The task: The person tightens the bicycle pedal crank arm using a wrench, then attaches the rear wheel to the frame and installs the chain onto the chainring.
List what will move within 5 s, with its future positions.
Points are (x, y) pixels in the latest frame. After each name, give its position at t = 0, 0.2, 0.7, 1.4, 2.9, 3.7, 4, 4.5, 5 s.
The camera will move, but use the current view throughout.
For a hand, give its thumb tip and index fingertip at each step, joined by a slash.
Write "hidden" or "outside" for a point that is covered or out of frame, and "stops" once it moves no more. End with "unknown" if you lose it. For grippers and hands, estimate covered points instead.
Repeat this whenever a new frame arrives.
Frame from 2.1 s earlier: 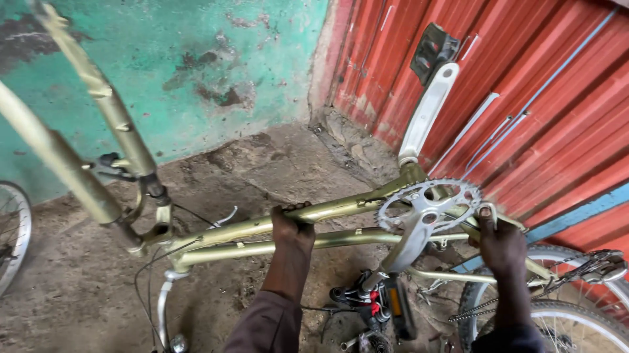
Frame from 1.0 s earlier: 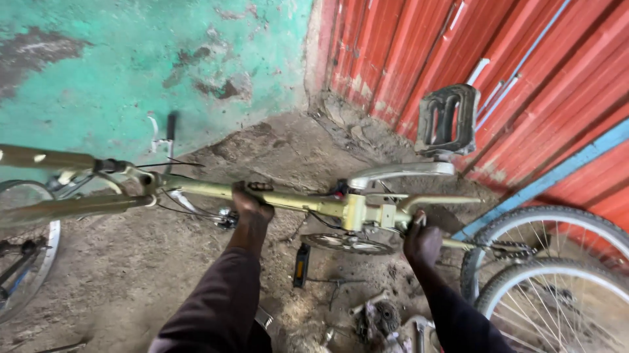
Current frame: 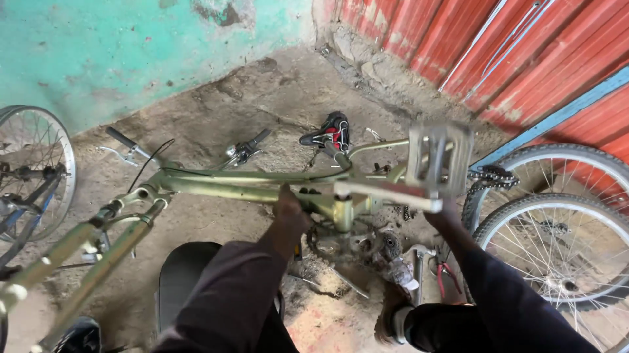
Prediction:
olive-green bicycle frame: (290, 191) (289, 212) (291, 224) (298, 217) (296, 228) stops
silver crank arm with black pedal: (395, 194) (383, 246) (357, 294) (377, 267) stops
left hand: (304, 195)/(296, 191) (300, 213)/(297, 218) (299, 255)/(300, 249) (294, 224)/(299, 232) (342, 238)/(346, 234) (345, 240)/(342, 236) (347, 242)/(343, 238) (347, 240)/(342, 237) (344, 238)/(340, 238)
right hand: (414, 189)/(409, 190) (396, 205)/(397, 215) (372, 228)/(370, 246) (402, 207)/(405, 212) (353, 225)/(342, 215) (352, 222)/(345, 220) (348, 224)/(342, 220) stops

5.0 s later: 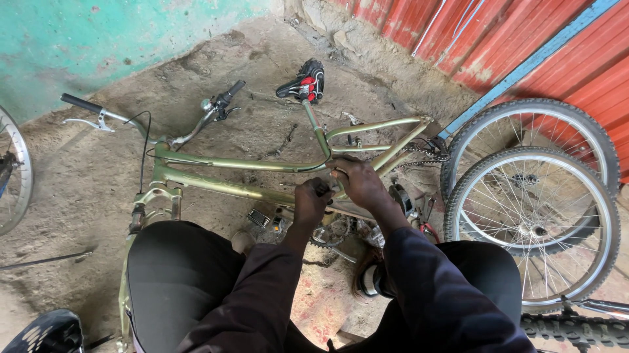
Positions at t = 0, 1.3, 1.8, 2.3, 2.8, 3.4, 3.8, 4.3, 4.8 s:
silver crank arm with black pedal: (362, 216) (358, 213) (355, 212) (382, 214) (361, 214) (362, 209) (370, 215) (372, 213) (360, 229)
left hand: (331, 189)/(327, 190) (335, 189)/(334, 194) (331, 187)/(332, 192) (333, 186)/(332, 188) (332, 188)/(331, 193) (329, 187)/(330, 193) (325, 191)/(325, 195) (329, 213)/(323, 212) (333, 212)/(348, 214)
right hand: (333, 174)/(328, 169) (319, 182)/(335, 177) (340, 165)/(336, 173) (331, 182)/(345, 193) (337, 196)/(324, 185) (320, 180)/(321, 185) (313, 172)/(314, 176) (327, 163)/(314, 174) (378, 143)/(377, 152)

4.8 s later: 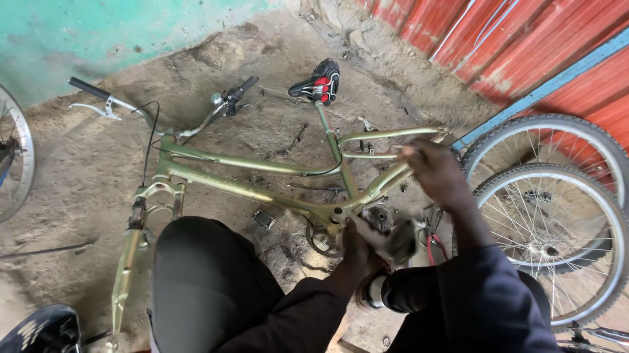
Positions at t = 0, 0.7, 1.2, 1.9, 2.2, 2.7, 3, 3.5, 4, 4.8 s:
silver crank arm with black pedal: (374, 234) (335, 247) (338, 246) (349, 251) (342, 253) (348, 267) (348, 257) (352, 258) (352, 254) (343, 263)
L-shaped metal wrench: hidden (348, 207) (344, 204) hidden hidden hidden hidden (353, 215) (352, 215) (350, 227)
left hand: (347, 215)/(362, 219) (342, 222)/(340, 235) (343, 221)/(344, 238) (342, 221)/(342, 235) (342, 218)/(341, 235) (348, 225)/(343, 238) (343, 220)/(342, 234) (343, 220)/(345, 232) (346, 217)/(346, 230) (340, 219)/(340, 231)
right hand: (405, 151)/(403, 160) (347, 208)/(345, 208) (344, 211)/(343, 205) (361, 227)/(369, 234) (344, 212)/(351, 218) (348, 217)/(351, 227) (346, 189)/(350, 198) (354, 214)/(353, 214) (350, 211)/(348, 208) (356, 227)/(357, 245)

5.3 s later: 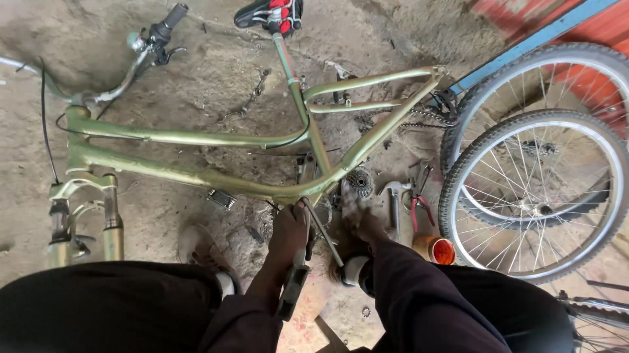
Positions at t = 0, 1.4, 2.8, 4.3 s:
silver crank arm with black pedal: (302, 255) (320, 237) stops
L-shaped metal wrench: (322, 230) (314, 188) (308, 184) (314, 184)
left hand: (300, 201)/(302, 217) (317, 195)/(315, 204) (318, 201)/(320, 217) (321, 203)/(324, 219)
right hand: (352, 226)/(367, 213) (310, 197)/(317, 195) (307, 190)/(301, 194) (319, 191)/(317, 190)

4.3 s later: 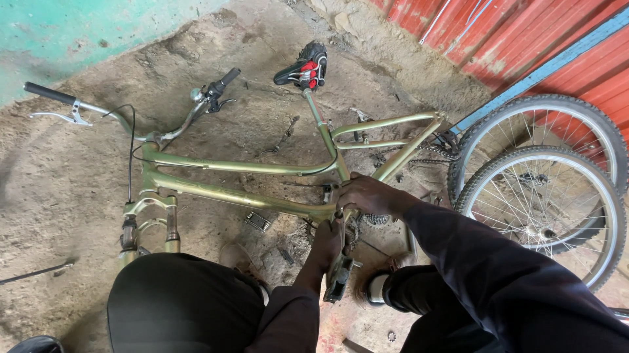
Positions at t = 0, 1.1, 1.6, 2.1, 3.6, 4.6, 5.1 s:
silver crank arm with black pedal: (341, 253) (332, 253) (332, 258) (335, 253) (334, 255) (336, 270) (334, 254)
L-shaped metal wrench: (340, 204) (346, 208) (336, 217) (342, 209) (345, 210) (335, 223) (336, 211)
left hand: (346, 220)/(348, 236) (332, 232)/(330, 244) (334, 227)/(337, 243) (328, 232)/(340, 239) (336, 227)/(340, 246) stops
right hand: (344, 210)/(342, 210) (349, 211)/(359, 203) (332, 219)/(342, 229) (340, 206)/(340, 207) (344, 209)/(355, 196) (334, 216)/(342, 222) (333, 212)/(332, 213)

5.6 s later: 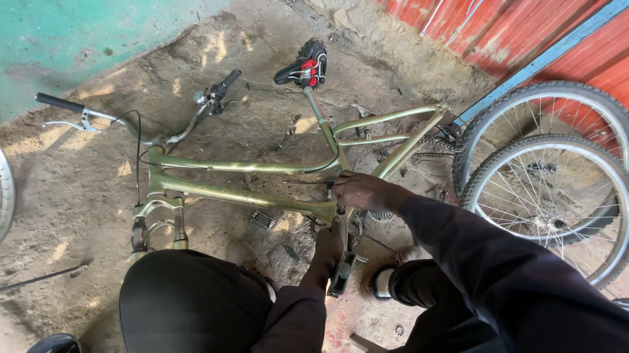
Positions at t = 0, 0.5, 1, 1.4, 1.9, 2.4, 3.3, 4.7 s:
L-shaped metal wrench: (339, 202) (339, 202) (349, 205) (350, 207) (348, 216) (349, 214) (352, 215) (349, 204)
left hand: (345, 216)/(351, 241) (343, 216)/(350, 241) (340, 220)/(348, 243) (338, 222)/(343, 247) (333, 219)/(337, 239) (343, 206)/(352, 224) (300, 231)/(336, 234) (339, 225)/(350, 239)
right hand: (339, 208)/(346, 205) (344, 204)/(341, 208) (349, 202)/(350, 188) (351, 206)/(364, 195) (352, 226)/(364, 234) (349, 215)/(360, 239) (348, 227)/(335, 236) (340, 208)/(344, 204)

